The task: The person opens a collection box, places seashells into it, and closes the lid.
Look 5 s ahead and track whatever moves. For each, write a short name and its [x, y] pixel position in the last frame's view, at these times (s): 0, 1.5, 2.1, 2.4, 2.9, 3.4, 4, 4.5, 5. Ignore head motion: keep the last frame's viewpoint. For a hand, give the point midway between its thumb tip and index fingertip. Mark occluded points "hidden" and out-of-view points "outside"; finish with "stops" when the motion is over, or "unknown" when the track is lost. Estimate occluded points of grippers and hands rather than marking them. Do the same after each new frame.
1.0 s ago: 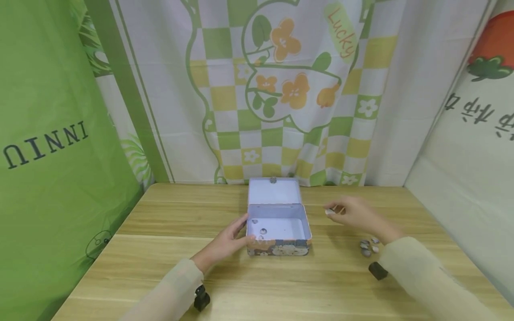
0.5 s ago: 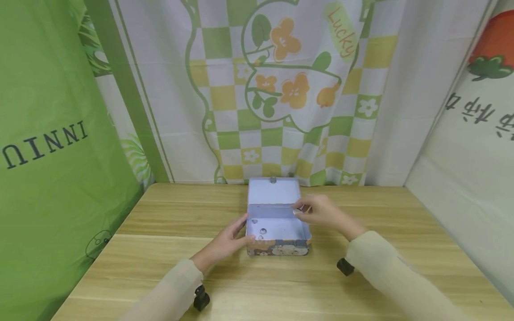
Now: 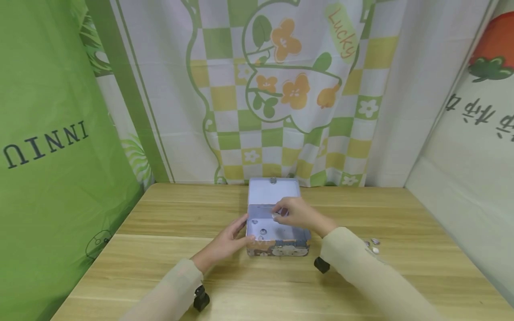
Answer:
cream seashell: [275, 216] [267, 222] stops
gray and white seashell: [375, 241] [375, 241] [375, 241] [375, 241] [375, 241] [375, 241] [374, 240] [371, 236] [351, 225]
right hand: [277, 215] [277, 215] [304, 211] [322, 214] [352, 225] [370, 238] [372, 239] [367, 235] [349, 225]

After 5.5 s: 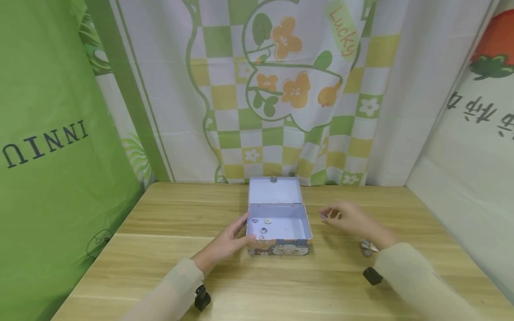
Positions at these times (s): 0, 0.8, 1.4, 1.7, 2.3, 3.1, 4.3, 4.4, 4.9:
gray and white seashell: [324, 217] [283, 214] [274, 222] [270, 224] stops
right hand: [324, 217] [285, 215] [275, 220] [276, 220] [282, 218] [315, 218] [371, 246] stops

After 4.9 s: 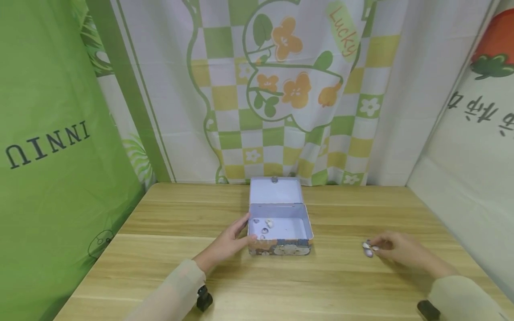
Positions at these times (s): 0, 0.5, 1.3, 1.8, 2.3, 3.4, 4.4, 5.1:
white dark-rimmed seashell: [375, 248] [374, 245] [351, 226] [321, 218] [294, 216] [274, 224] [281, 234] [281, 234]
right hand: [372, 248] [371, 244] [350, 226] [322, 219] [296, 218] [276, 224] [297, 218] [337, 219]

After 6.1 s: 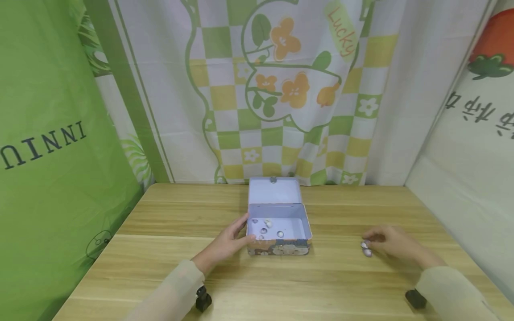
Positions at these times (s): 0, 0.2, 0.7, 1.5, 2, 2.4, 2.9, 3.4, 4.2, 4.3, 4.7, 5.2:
small purple and white seashell: [367, 242] [367, 241] [366, 240] [339, 222] [314, 220] [296, 217] [284, 216] [279, 218] [289, 225] stops
right hand: [365, 240] [366, 241] [365, 239] [339, 223] [315, 218] [297, 216] [285, 216] [280, 218] [287, 215] [292, 214] [311, 217] [338, 227]

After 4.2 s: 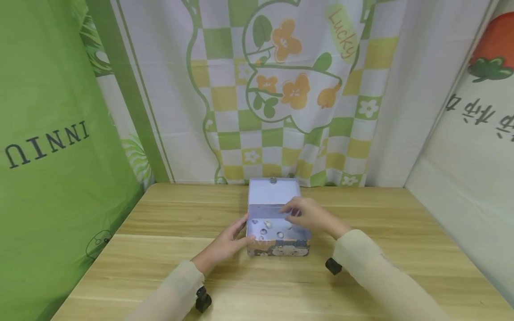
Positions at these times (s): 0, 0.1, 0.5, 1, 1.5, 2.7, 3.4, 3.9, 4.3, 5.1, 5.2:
lavender-gray seashell: [366, 254] [366, 254] [366, 254] [366, 254] [366, 254] [366, 253] [348, 234] [324, 225] [307, 226] [294, 226] [294, 226]
right hand: [287, 215] [292, 215] [311, 218] [338, 228] [358, 245] [362, 252] [346, 233] [324, 226] [308, 226] [295, 226] [294, 225]

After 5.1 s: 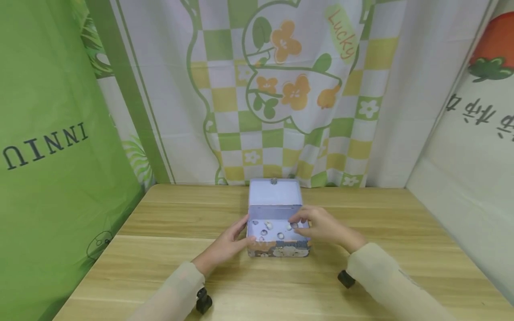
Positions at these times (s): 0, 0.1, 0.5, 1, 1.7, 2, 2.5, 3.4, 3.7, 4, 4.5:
small white and gray seashell: [365, 248] [365, 248] [365, 248] [365, 248] [365, 248] [365, 248] [364, 246] [363, 244] [357, 239] [350, 232] [328, 222]
right hand: [295, 226] [294, 226] [294, 226] [300, 225] [331, 228] [345, 232] [359, 242] [360, 243] [355, 238] [349, 232] [328, 221]

